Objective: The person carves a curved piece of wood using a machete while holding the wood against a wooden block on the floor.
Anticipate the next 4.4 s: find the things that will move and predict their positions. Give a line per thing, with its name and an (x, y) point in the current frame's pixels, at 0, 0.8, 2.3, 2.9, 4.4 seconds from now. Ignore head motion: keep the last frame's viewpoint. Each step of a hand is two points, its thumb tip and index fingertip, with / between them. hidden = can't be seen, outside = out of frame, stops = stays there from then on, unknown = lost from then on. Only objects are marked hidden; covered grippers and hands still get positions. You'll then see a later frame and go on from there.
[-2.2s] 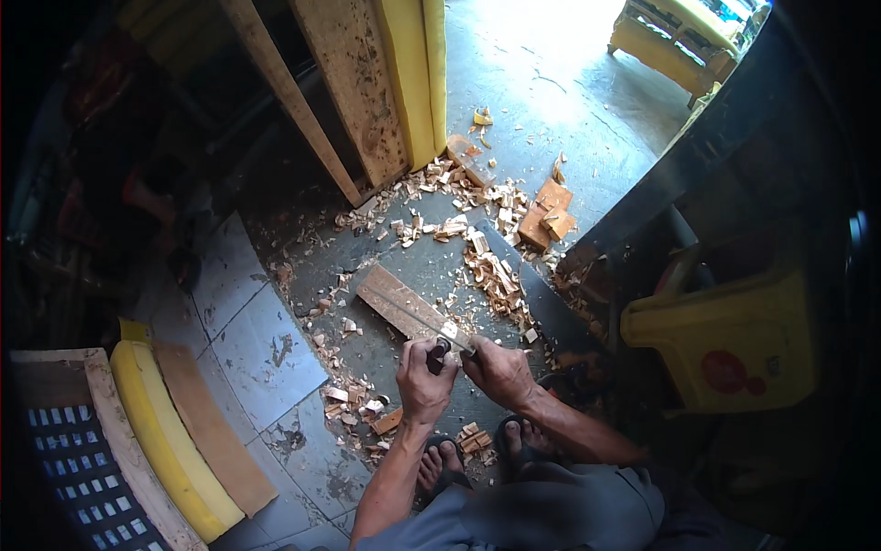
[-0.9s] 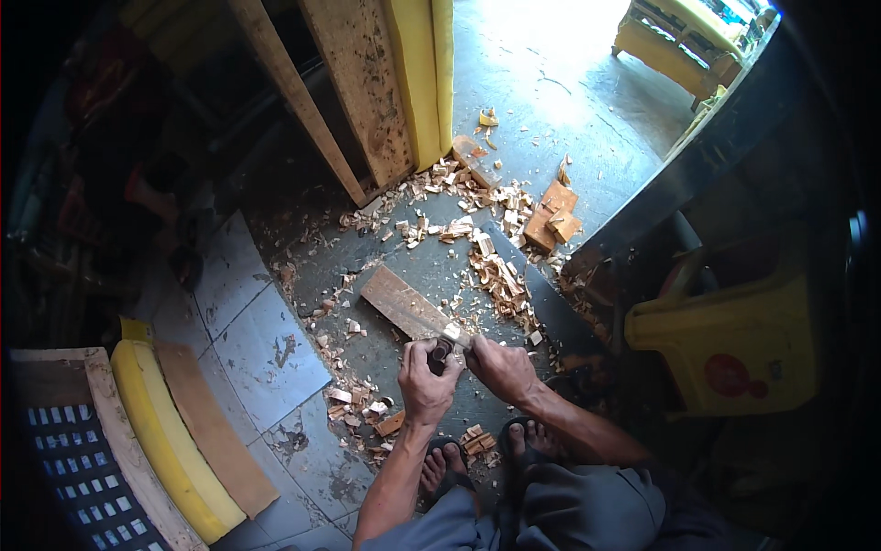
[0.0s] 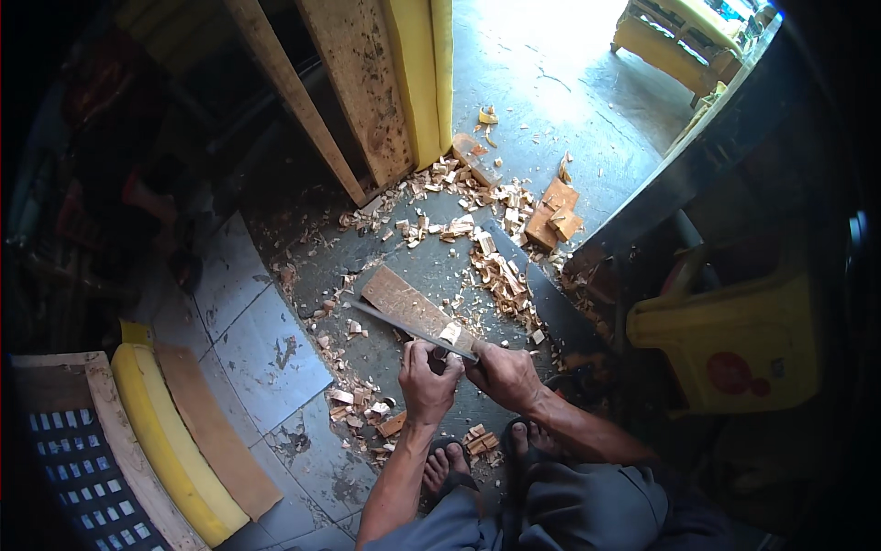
pointed carving knife with dark handle: (435, 340) (451, 324) (452, 325) (442, 335) (451, 333)
right hand: (467, 364)/(480, 355) (472, 359)/(485, 351) (472, 361)/(484, 353) (473, 361)/(485, 352) (484, 358)/(496, 352)

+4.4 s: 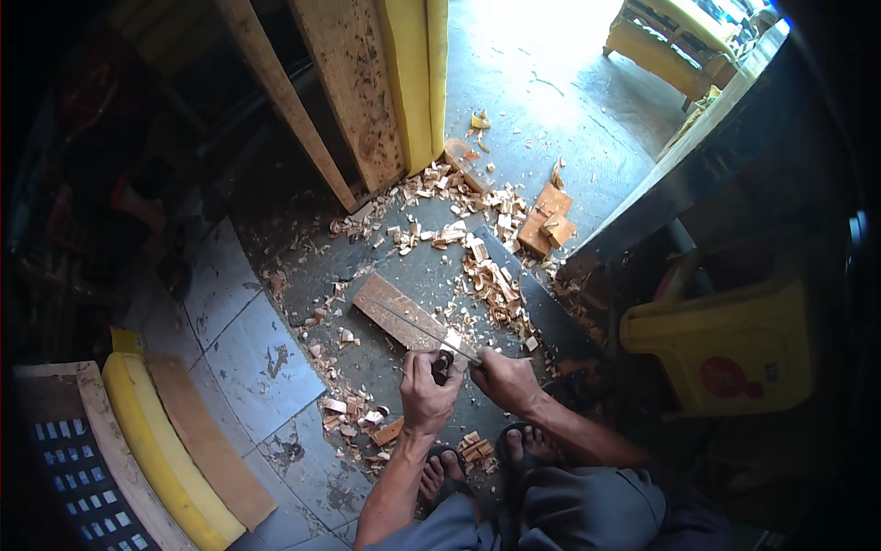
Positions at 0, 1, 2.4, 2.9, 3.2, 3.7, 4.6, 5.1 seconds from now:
curved wooden handle: (449, 347) (448, 355) (438, 370) (443, 363) stops
left hand: (450, 365)/(436, 355) (452, 368)/(437, 357) (439, 383)/(424, 375) stops

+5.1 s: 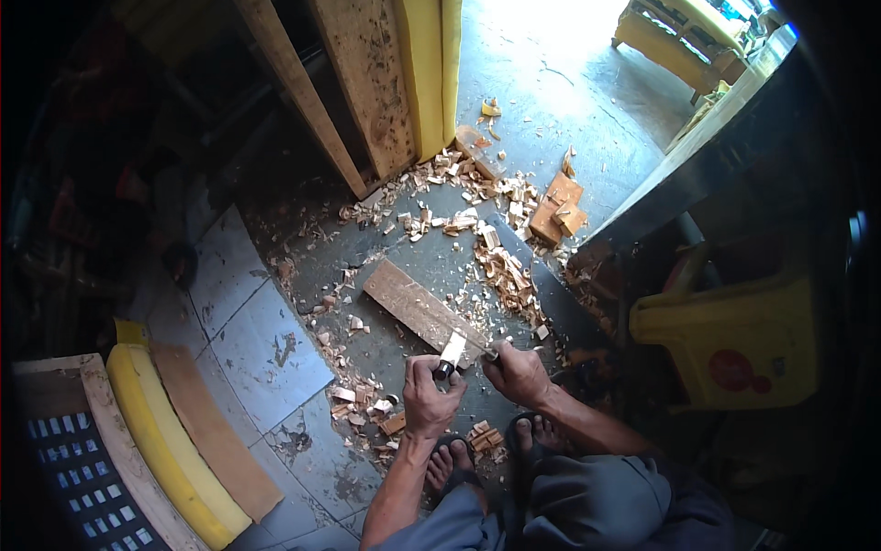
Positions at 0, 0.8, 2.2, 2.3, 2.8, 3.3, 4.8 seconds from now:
curved wooden handle: (453, 351) (454, 359) (449, 352) (455, 353) (468, 374) (471, 377) (445, 354)
pointed carving knife with dark handle: (463, 337) (461, 342) (495, 317) (498, 316) (491, 350) (496, 349) (483, 356)
left hand: (452, 379)/(438, 369) (455, 379)/(441, 367) (411, 359)/(406, 346) (415, 358)/(412, 344) (431, 355)/(450, 343) (440, 356)/(459, 351) (451, 366)/(453, 346)
right hand: (483, 363)/(496, 356) (479, 367)/(491, 359) (495, 360)/(506, 356) (492, 365)/(497, 359) (482, 414)/(483, 390) (490, 410)/(493, 398) (494, 389)/(506, 387)

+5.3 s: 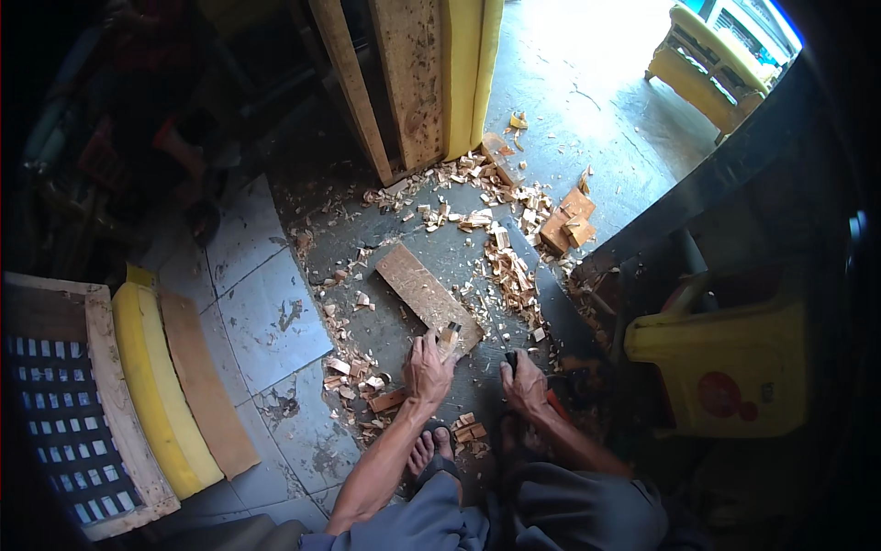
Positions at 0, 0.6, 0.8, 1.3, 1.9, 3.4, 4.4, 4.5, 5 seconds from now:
curved wooden handle: (443, 346) (483, 375) (492, 377) (479, 374) (519, 404) (413, 396) stops
pointed carving knife with dark handle: (507, 353) (490, 327) stops
long bare machete blade: hidden (628, 337) (628, 337) (628, 337) hidden (552, 362) (546, 344) stops
left hand: (457, 355)/(439, 334) (473, 373)/(481, 368) (441, 366)/(433, 350) (469, 374)/(482, 368) (506, 407)/(520, 386) (438, 361)/(446, 383) (449, 385)/(454, 390) (449, 385)/(454, 390) (442, 361)/(454, 387)
right hand: (502, 365)/(513, 356) (470, 390)/(483, 370) (485, 387)/(503, 378) (489, 395)/(503, 361) (605, 351)/(615, 351) (520, 370)/(521, 358) (503, 370)/(507, 359) stops

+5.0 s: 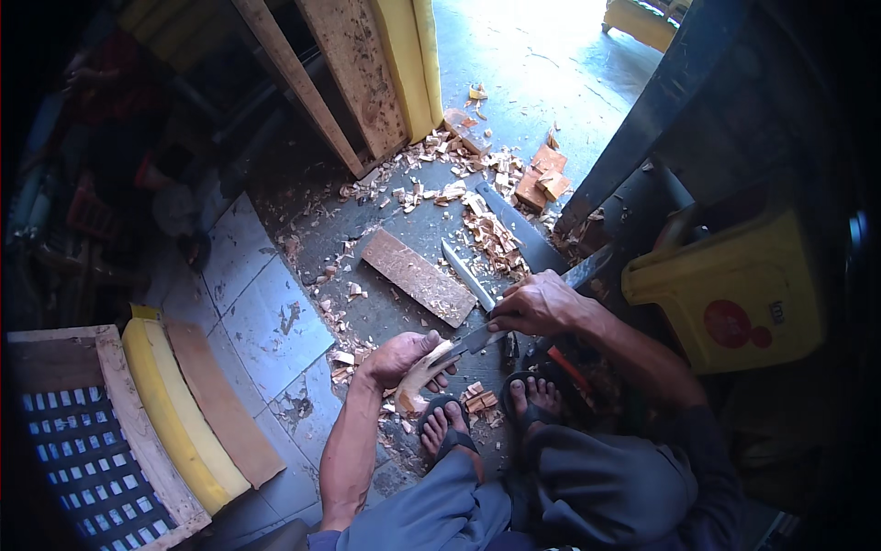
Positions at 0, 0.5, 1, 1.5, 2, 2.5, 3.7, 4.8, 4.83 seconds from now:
curved wooden handle: (418, 375) (421, 374) (420, 374) (420, 374) (421, 374) (420, 375) (450, 375) stops
long bare machete blade: (535, 303) (535, 302) (535, 301) (535, 301) (534, 303) (533, 302) (459, 263) (417, 276) (415, 272)
left hand: (434, 332)/(452, 357) (412, 313)/(455, 355) (412, 314)/(454, 355) (411, 315)/(453, 355) (412, 316)/(454, 355) (415, 317)/(454, 355) (445, 341)/(455, 342) (435, 343)/(448, 340) (431, 344)/(446, 340)
right hand: (496, 327)/(501, 318) (497, 327)/(503, 317) (495, 326)/(502, 316) (495, 327)/(501, 316) (496, 327)/(502, 316) (495, 327)/(503, 316) (474, 291)/(465, 276) (490, 392)/(486, 360) (491, 391)/(487, 360)

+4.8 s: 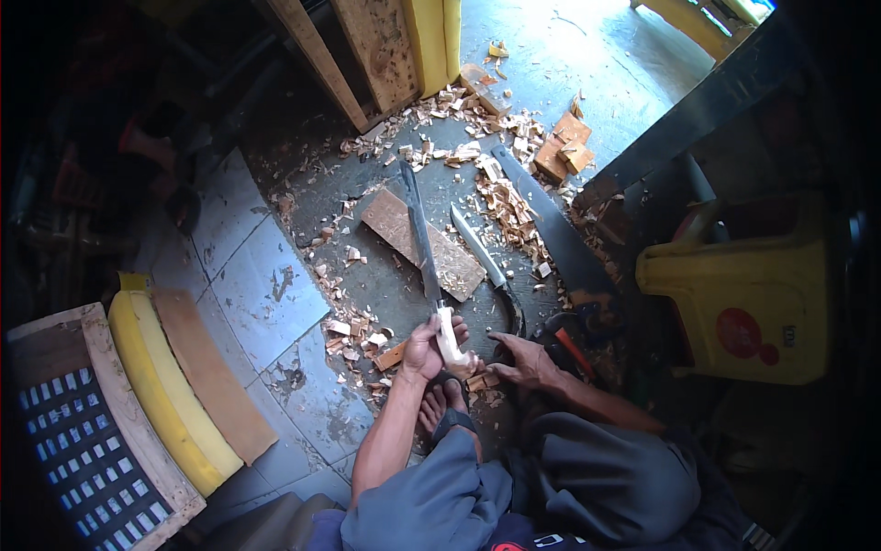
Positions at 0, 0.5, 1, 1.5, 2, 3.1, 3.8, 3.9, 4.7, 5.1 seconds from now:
curved wooden handle: (450, 344) (437, 343) (436, 344) (459, 340) (446, 314) (449, 298) stops
pointed carving knife with dark handle: (491, 270) (491, 270) (491, 270) (491, 270) (489, 272) (452, 296) (460, 291) (459, 286) (463, 274) (455, 285)
left hand: (435, 315)/(451, 312) (419, 316)/(443, 312) (420, 316)/(444, 313) (435, 323)/(470, 321) (440, 331)/(434, 318) (451, 317)/(429, 297) (453, 305)/(433, 288) (449, 304)/(431, 286) (449, 302)/(431, 284) (444, 299)/(428, 282)
right hand: (494, 370)/(492, 336) (495, 366)/(492, 339) (493, 365)/(492, 341) (465, 386)/(467, 342) (502, 316)/(512, 286) (474, 336)/(486, 330) (483, 328)/(493, 321) (483, 330)/(491, 323) (477, 316)/(485, 311) (477, 322)/(486, 315)

